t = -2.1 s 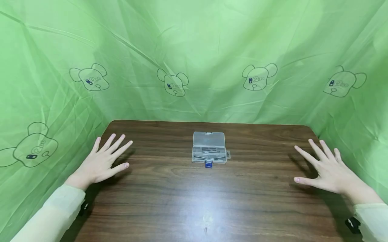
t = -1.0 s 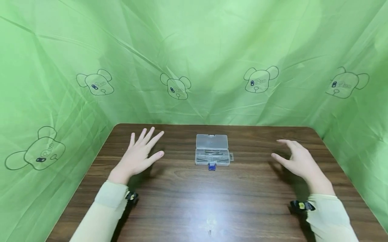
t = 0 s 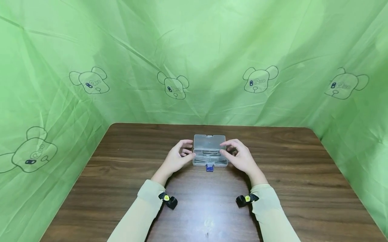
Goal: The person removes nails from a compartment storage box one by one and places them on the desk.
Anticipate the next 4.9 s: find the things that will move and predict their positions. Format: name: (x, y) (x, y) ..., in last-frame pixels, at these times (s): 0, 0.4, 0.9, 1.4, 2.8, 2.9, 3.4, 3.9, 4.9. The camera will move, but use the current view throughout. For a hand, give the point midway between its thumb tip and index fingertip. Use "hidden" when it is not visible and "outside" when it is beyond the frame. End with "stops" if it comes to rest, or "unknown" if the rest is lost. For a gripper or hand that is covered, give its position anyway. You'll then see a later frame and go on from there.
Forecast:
thin metal nail: hidden hidden hidden hidden hidden hidden (225, 140) (239, 141) (238, 148)
left hand: (193, 149) (195, 153) (196, 156) stops
right hand: (221, 149) (217, 151) (214, 153) (212, 154) (213, 154) (214, 152) (227, 142) (243, 146) (241, 150)

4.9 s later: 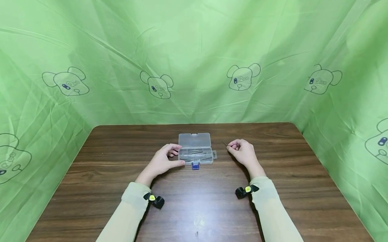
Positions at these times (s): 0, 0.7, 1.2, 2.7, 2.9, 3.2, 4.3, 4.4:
right hand: (228, 148) (227, 148) (227, 147) (198, 152) (198, 153) (198, 155) stops

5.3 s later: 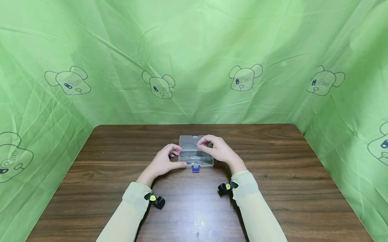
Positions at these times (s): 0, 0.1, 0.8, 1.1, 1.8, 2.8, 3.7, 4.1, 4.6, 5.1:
thin metal nail: (196, 145) (197, 143) (211, 134) (227, 131) (233, 141) (232, 144) stops
right hand: (197, 147) (198, 146) (213, 139) (228, 136) (234, 143) (232, 146) (232, 147) (232, 142) (215, 142) (198, 148)

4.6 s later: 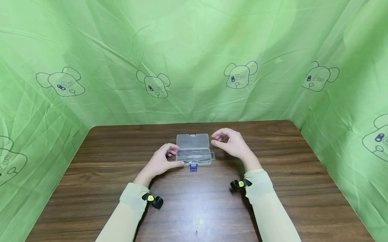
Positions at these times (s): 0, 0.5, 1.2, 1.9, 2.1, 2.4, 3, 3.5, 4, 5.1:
thin metal nail: hidden hidden hidden hidden hidden hidden hidden hidden (193, 150) (203, 137)
right hand: (212, 140) (195, 147) (195, 154) (195, 155) (195, 155) (195, 156) (194, 156) (195, 156) (194, 154) (204, 141)

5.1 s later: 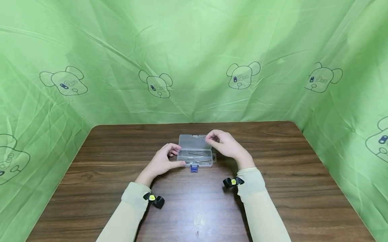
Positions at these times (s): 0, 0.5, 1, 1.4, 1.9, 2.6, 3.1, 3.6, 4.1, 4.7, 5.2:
thin metal nail: (204, 137) (224, 131) (233, 137) (235, 142) stops
right hand: (206, 141) (227, 134) (235, 139) (238, 143) (237, 144) (237, 144) (239, 139) (224, 136) (198, 146) (195, 154) (195, 155)

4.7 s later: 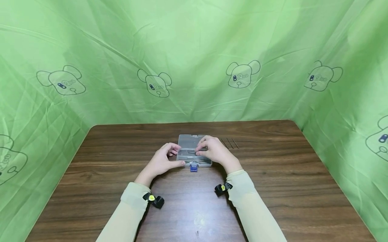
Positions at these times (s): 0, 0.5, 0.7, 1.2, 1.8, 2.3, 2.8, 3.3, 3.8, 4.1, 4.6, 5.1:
thin metal nail: (193, 153) (193, 153) (193, 153) (193, 154) (193, 153) (194, 151) (195, 147) (205, 132) (229, 126) (236, 131) (240, 142) (240, 142)
right hand: (195, 154) (195, 155) (195, 155) (194, 156) (195, 157) (196, 154) (196, 149) (208, 135) (232, 129) (239, 135) (242, 142) (242, 144)

